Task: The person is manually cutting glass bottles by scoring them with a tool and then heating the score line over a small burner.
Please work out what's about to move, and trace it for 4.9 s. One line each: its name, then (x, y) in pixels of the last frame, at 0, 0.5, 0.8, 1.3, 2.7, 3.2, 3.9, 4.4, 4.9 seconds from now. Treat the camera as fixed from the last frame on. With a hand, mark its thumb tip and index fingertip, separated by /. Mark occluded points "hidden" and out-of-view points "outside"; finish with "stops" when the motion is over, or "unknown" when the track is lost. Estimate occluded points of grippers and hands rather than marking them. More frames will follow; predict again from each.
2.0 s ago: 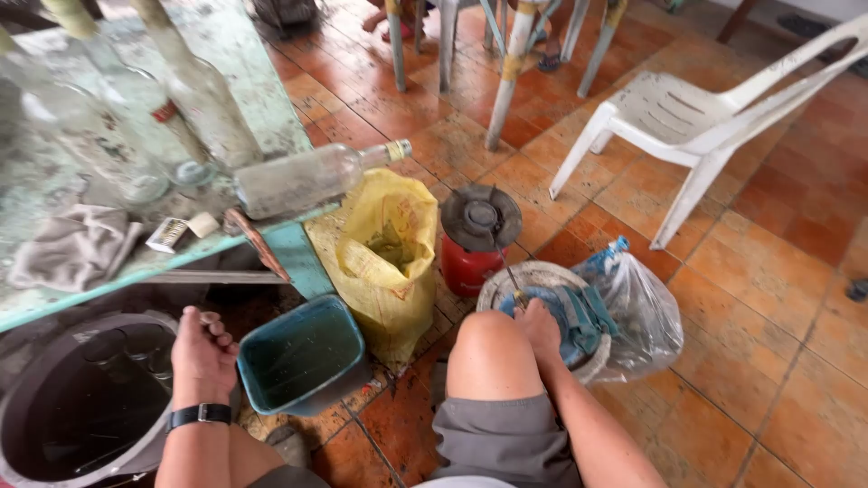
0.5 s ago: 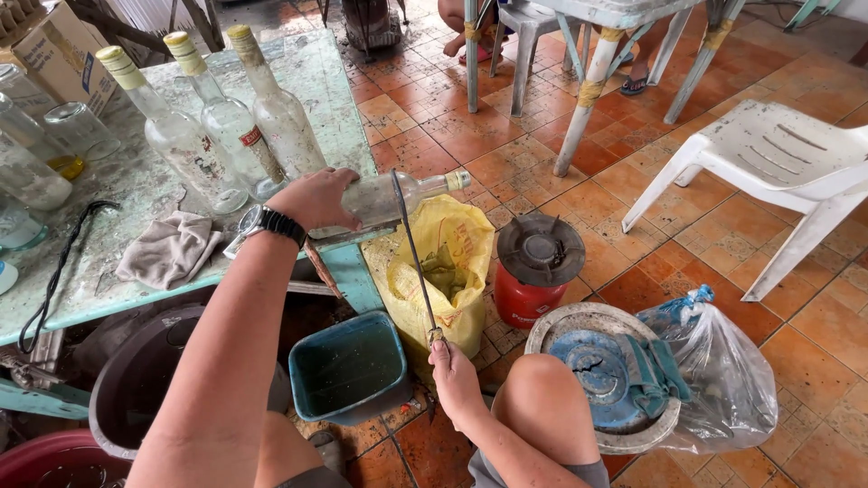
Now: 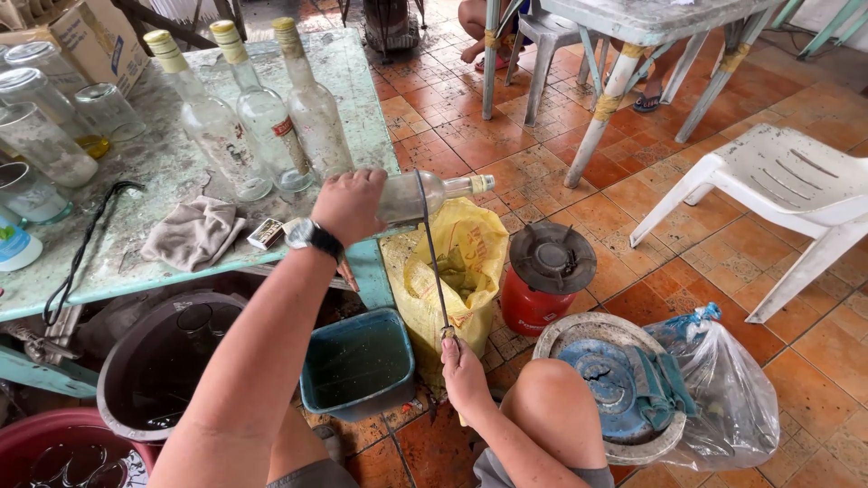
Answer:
left hand: (386, 229)/(383, 183) (384, 221)/(383, 172) (379, 218)/(383, 176) (371, 207)/(385, 171) (372, 214)/(383, 177) (368, 212)/(384, 173) (378, 219)/(384, 173) (364, 209)/(383, 172) (373, 217)/(383, 170)

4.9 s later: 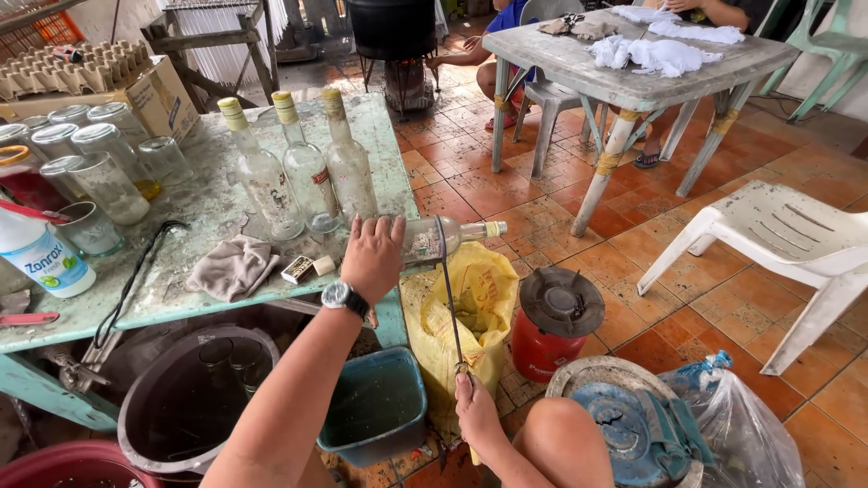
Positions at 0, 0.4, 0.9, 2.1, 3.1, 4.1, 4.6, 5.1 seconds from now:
left hand: (393, 257)/(403, 215) (395, 258)/(400, 219) (385, 253)/(399, 219) (397, 261)/(398, 225) stops

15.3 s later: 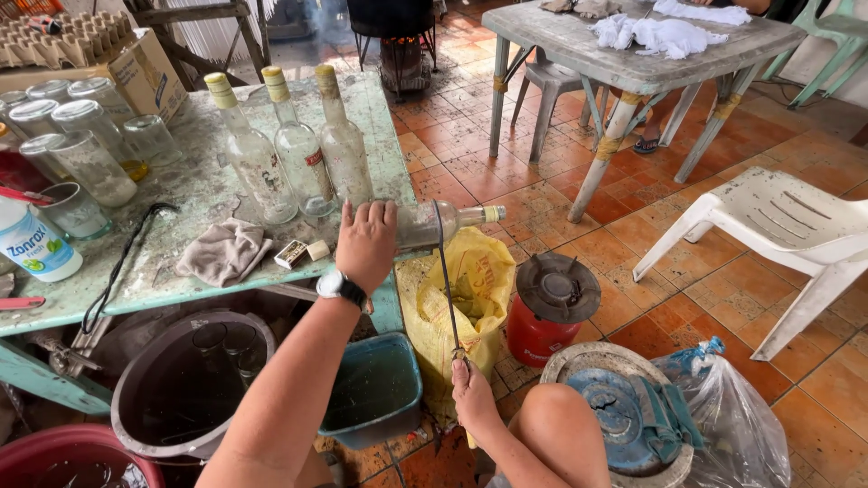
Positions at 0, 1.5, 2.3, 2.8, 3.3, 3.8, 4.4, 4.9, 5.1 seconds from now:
left hand: (397, 249)/(392, 202) (384, 232)/(394, 205) (387, 229)/(393, 205) (390, 246)/(392, 206) (393, 243)/(390, 207) (384, 233)/(391, 209) (393, 245)/(391, 211) stops

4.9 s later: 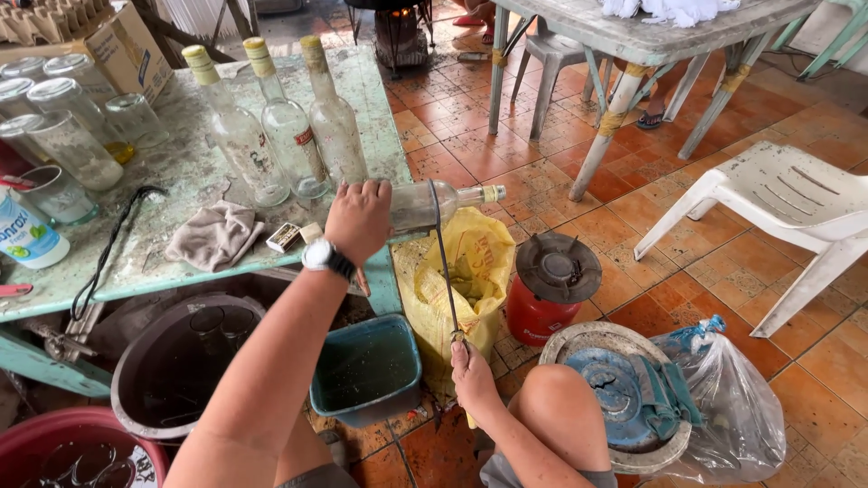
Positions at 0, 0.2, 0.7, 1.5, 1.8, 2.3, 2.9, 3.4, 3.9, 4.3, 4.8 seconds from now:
clear glass bottle: (403, 207) (402, 205) (404, 206) (447, 198) (463, 205) (458, 203) (460, 193) (473, 189) (461, 186) (394, 219) (328, 321)
metal ring rod with wooden handle: (453, 304) (452, 301) (450, 304) (458, 321) (465, 324) (465, 338) (489, 325) (499, 327) (497, 318) (560, 275) (605, 348)
left hand: (386, 220)/(387, 190) (386, 222)/(388, 188) (384, 237)/(377, 182) (449, 202)/(438, 157) (464, 202)/(457, 160) (462, 197)/(459, 158) (462, 188)/(458, 144) (474, 184)/(464, 146) (462, 188)/(446, 145) (395, 226)/(361, 185) (312, 325)/(287, 302)
right hand: (458, 342)/(455, 366) (458, 340)/(455, 364) (455, 341)/(452, 367) (465, 344)/(452, 375) (472, 346)/(459, 375) (470, 354)/(457, 383) (491, 348)/(470, 373) (501, 350)/(478, 374) (498, 343)/(478, 368) (570, 321)/(551, 331) (605, 367)/(609, 385)

